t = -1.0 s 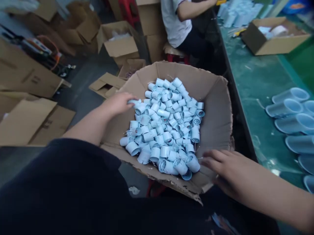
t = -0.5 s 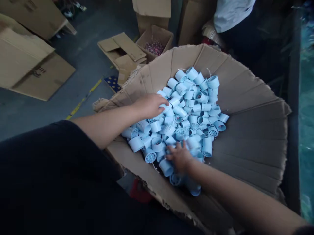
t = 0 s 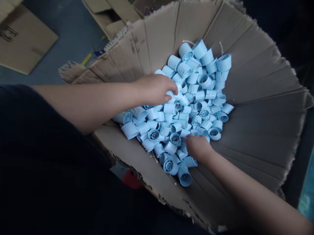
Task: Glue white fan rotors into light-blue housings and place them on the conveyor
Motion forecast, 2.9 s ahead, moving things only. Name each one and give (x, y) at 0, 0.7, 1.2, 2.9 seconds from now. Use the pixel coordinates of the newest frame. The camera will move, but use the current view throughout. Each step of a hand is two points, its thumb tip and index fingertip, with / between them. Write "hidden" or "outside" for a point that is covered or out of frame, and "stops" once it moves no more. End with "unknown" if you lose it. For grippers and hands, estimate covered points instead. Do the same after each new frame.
light-blue cylindrical housing: (170, 96) (176, 96) (174, 98) (193, 137)
left hand: (170, 98)/(174, 94) (174, 98)/(179, 95) (174, 98)/(178, 97) (181, 133)/(185, 143)
right hand: (188, 144)/(183, 143) (182, 129)/(182, 130) (170, 135)/(166, 134) (239, 167)/(235, 141)

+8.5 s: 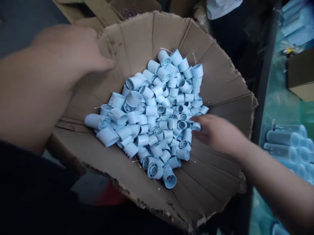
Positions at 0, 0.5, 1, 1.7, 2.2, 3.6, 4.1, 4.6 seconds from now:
right hand: (200, 133)/(198, 121) (171, 118)/(171, 114) (162, 127)/(164, 124) (163, 117)/(156, 108) (166, 122)/(162, 110) (164, 128)/(165, 123) (166, 116)/(168, 111) (190, 156)/(184, 156)

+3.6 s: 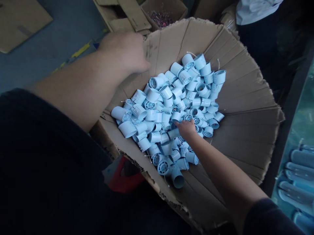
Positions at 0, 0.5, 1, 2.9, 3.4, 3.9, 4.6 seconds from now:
light-blue cylindrical housing: hidden hidden (193, 153) outside outside hidden hidden
light-blue cylindrical housing: hidden hidden (204, 165) outside outside hidden hidden
left hand: (150, 66)/(138, 50) (150, 64)/(136, 50) (152, 64)/(130, 49) unknown
right hand: (177, 128)/(178, 124) (181, 117)/(183, 112) (202, 160)/(195, 159) outside outside (202, 169)/(195, 154) (172, 125)/(174, 124)

